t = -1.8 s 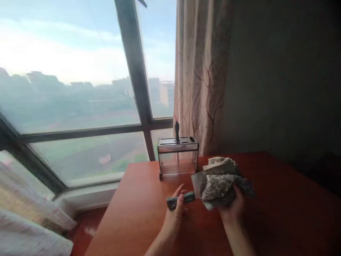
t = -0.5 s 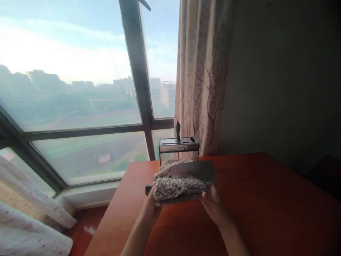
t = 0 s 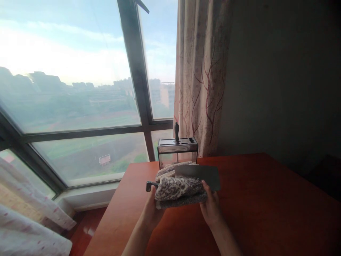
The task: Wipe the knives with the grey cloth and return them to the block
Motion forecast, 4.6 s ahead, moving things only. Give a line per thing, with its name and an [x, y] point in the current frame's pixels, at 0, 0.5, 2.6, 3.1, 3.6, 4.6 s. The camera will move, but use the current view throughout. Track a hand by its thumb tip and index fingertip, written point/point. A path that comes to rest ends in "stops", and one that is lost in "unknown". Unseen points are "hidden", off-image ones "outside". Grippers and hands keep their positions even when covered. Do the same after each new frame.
cleaver with black handle: [191, 173] [195, 171] [168, 192] [167, 199] [164, 202] [165, 194]
grey cloth: [177, 189] [182, 184] [149, 188] [150, 187] [148, 190] [145, 191]
left hand: [156, 184]/[166, 180] [175, 196]/[172, 182] [151, 185]/[154, 182] [148, 183]/[153, 177] [147, 185]/[150, 179] [147, 185]/[149, 181]
right hand: [199, 190]/[199, 181] [206, 183]/[199, 176] [177, 206]/[178, 218] [175, 211]/[171, 207] [172, 216]/[169, 211] [175, 206]/[175, 218]

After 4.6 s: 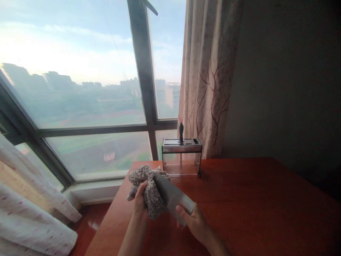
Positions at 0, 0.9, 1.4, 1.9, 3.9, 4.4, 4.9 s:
cleaver with black handle: [168, 193] [163, 205] [164, 195] [173, 193] [169, 189] stops
grey cloth: [148, 188] [145, 187] [137, 186] [140, 186] [156, 194] [162, 195] [165, 196]
left hand: [151, 183]/[152, 179] [146, 181]/[147, 177] [135, 182]/[136, 175] [143, 182]/[139, 180] [153, 183]/[160, 177] [162, 184]/[169, 180] unknown
right hand: [178, 206]/[177, 218] [175, 224]/[178, 233] [186, 202]/[187, 216] [196, 199]/[199, 206] [183, 211]/[182, 224] [183, 209]/[191, 230] [182, 209]/[188, 235]

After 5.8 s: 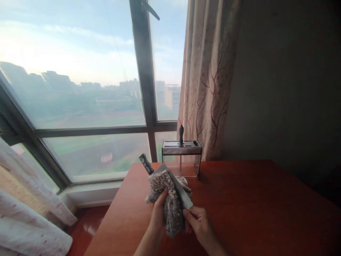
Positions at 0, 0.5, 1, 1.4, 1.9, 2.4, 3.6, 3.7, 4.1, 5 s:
cleaver with black handle: [172, 182] [168, 177] [177, 182] [183, 177] [182, 135] [173, 126] [170, 145] [170, 153] [170, 158] [170, 157]
grey cloth: [169, 199] [164, 197] [174, 202] [178, 203] [176, 201] [174, 201] [173, 199] stops
left hand: [169, 189]/[176, 191] [168, 188]/[166, 185] [179, 197]/[173, 187] [183, 199]/[174, 185] [179, 198]/[173, 188] [175, 192]/[173, 187] [174, 191]/[171, 187] [174, 191]/[171, 186] [173, 190]/[169, 184] [167, 192]/[175, 188]
right hand: [182, 209]/[186, 227] [199, 192]/[194, 187] [165, 161]/[168, 140] [171, 154]/[170, 141] [176, 106]/[175, 94] [164, 97]/[162, 83] [162, 125]/[161, 115] [162, 129]/[162, 120] [164, 135]/[164, 125] [186, 186]/[184, 179]

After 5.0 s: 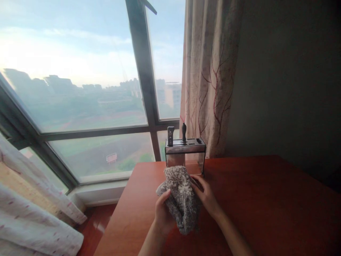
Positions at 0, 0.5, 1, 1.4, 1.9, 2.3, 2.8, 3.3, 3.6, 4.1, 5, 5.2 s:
grey cloth: [180, 197] [184, 199] [188, 196] [183, 205] [194, 218] [193, 208] [188, 211] [198, 215] [195, 211] [187, 201] [185, 199] [183, 197]
honing steel with black handle: [184, 143] [184, 143] [184, 143] [184, 143] [184, 143] [184, 143] [184, 143] [184, 143] [184, 143] [184, 142] [190, 103] [189, 117]
left hand: [172, 191]/[180, 187] [181, 198]/[186, 193] [177, 194]/[179, 191] [170, 189]/[185, 189] [179, 193]/[194, 197] [176, 190]/[190, 192] [177, 190]/[192, 191] unknown
right hand: [192, 184]/[189, 178] [190, 188]/[187, 179] [205, 182]/[205, 176] [185, 199]/[176, 190] [194, 191]/[195, 184] [203, 185]/[205, 182] [191, 191]/[187, 186] [185, 191]/[177, 186] [187, 156]/[183, 153] [180, 129]/[180, 122] [193, 75]/[195, 70] [201, 93]/[205, 85]

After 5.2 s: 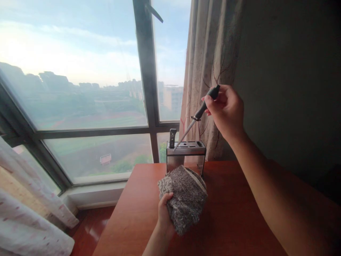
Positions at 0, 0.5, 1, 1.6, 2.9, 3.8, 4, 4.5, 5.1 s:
grey cloth: [184, 198] [169, 190] [164, 191] [159, 191] [164, 188] [154, 186] [154, 187] [159, 188] [152, 187]
honing steel with black handle: [194, 120] [183, 181] [170, 191] [164, 199] [172, 189] [163, 196] [163, 197] [166, 197] [168, 200]
left hand: [175, 193]/[181, 188] [160, 189]/[162, 179] unknown
right hand: [206, 98]/[210, 92] [208, 182]/[210, 177] [190, 195]/[186, 204] [180, 204]/[180, 217] [190, 195]/[186, 207] [179, 203]/[180, 218] [181, 202]/[177, 219] [178, 208]/[176, 210] [185, 200]/[180, 217]

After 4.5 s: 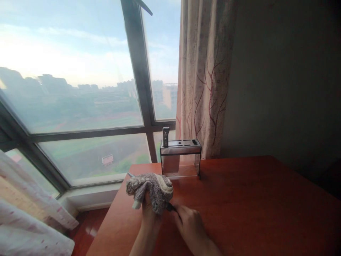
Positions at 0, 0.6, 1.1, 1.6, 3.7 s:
grey cloth: [151, 190] [144, 189] [154, 188] [152, 189] hidden
honing steel with black handle: [160, 199] [162, 203] [167, 194] [169, 193] [165, 190]
left hand: [152, 186]/[156, 187] [140, 181]/[148, 183] [154, 188]/[153, 182] [152, 187]/[150, 180] unknown
right hand: [172, 210]/[170, 212] [179, 202]/[174, 220] [183, 200]/[180, 201] [188, 201]/[184, 198] [181, 200]/[181, 209]

